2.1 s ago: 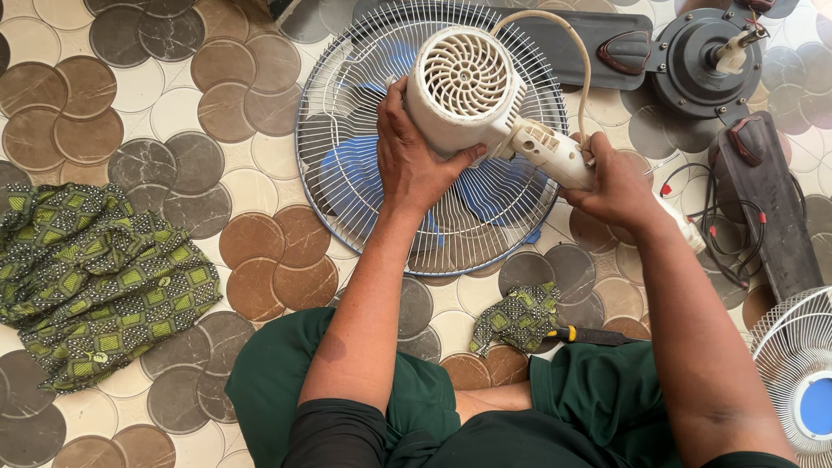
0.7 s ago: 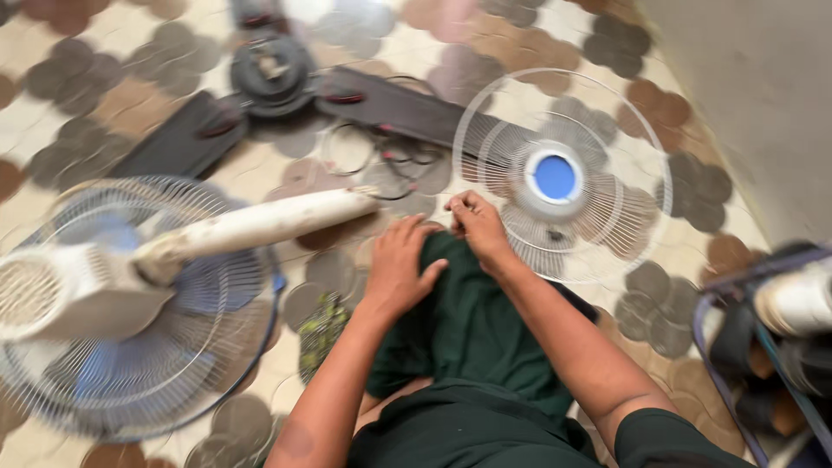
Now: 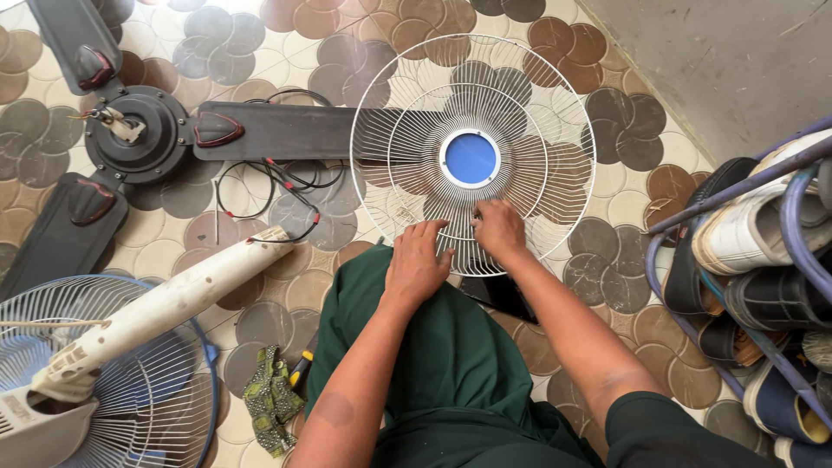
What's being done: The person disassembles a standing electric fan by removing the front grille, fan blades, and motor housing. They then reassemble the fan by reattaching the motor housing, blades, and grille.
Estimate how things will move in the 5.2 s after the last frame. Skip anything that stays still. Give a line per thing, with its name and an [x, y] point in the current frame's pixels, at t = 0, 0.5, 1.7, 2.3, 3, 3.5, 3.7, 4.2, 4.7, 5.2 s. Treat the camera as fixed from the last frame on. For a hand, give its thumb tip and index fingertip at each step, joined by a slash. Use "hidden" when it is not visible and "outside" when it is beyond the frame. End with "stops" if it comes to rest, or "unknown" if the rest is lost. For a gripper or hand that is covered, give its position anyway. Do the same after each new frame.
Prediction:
metal bolt: [477, 217] [465, 203] [254, 382] [219, 444] [160, 460] [204, 453] hidden hidden hidden [181, 453]
small metal nut: hidden hidden hidden hidden outside [79, 390] [79, 392] [69, 391] stops
left hand: [450, 253]/[444, 222] [427, 238]/[418, 214] [265, 362]/[271, 337] [218, 426]/[215, 411] [158, 439]/[150, 426] [109, 372]/[117, 364] [94, 376]/[104, 368] [94, 379]/[101, 379] [89, 375]/[92, 378] [91, 373]/[97, 376]
right hand: [473, 223]/[478, 215] [456, 202]/[457, 200] [270, 356]/[271, 348] [255, 394]/[245, 391] [218, 406]/[210, 389] [245, 408]/[242, 399] [246, 406]/[244, 398] [233, 416]/[232, 409] [233, 418]/[233, 413] [232, 421]/[211, 402]

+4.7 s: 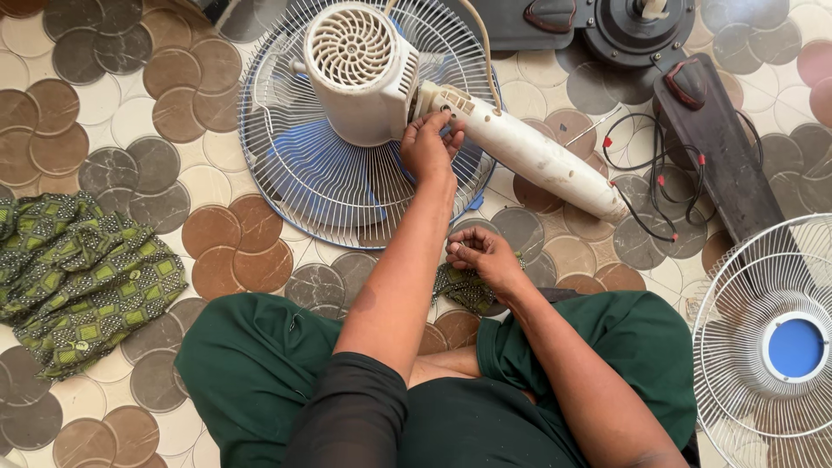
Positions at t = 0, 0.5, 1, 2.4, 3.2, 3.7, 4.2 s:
metal bolt: hidden [468, 239] [468, 123] [493, 147] [468, 127] [467, 126] hidden
small metal nut: [446, 110] [444, 110] hidden [470, 112] [470, 112] [470, 112] hidden
left hand: [444, 112]/[438, 114] [444, 111]/[436, 116] [460, 166]/[452, 121] [488, 143]/[486, 135] [481, 132]/[472, 118] [478, 135]/[474, 120] [472, 135]/[470, 112]
right hand: [455, 245]/[451, 239] [460, 249]/[462, 220] [470, 133]/[479, 122] [499, 149]/[500, 141] [485, 138]/[473, 122] [476, 131]/[471, 122] [473, 118]/[472, 107]

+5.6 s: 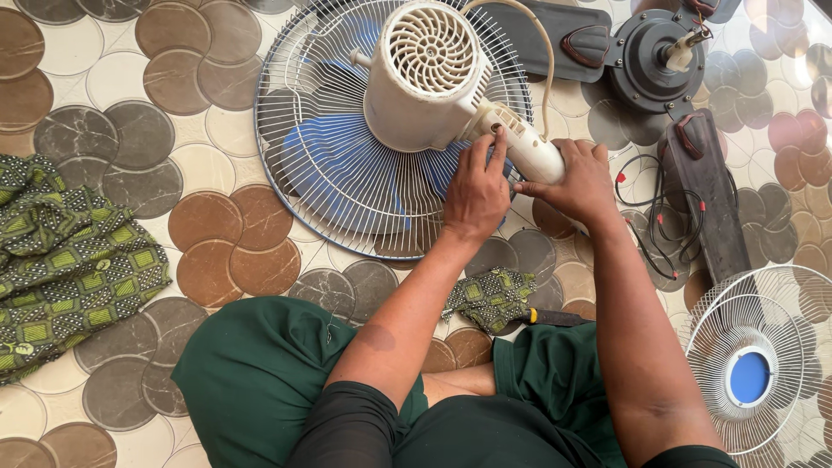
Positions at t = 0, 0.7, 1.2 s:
left hand: [499, 173]/[498, 128] [485, 145]/[486, 149] [479, 151]/[457, 153]
right hand: [516, 194]/[553, 147] [514, 205]/[546, 156] [557, 142]/[547, 113]

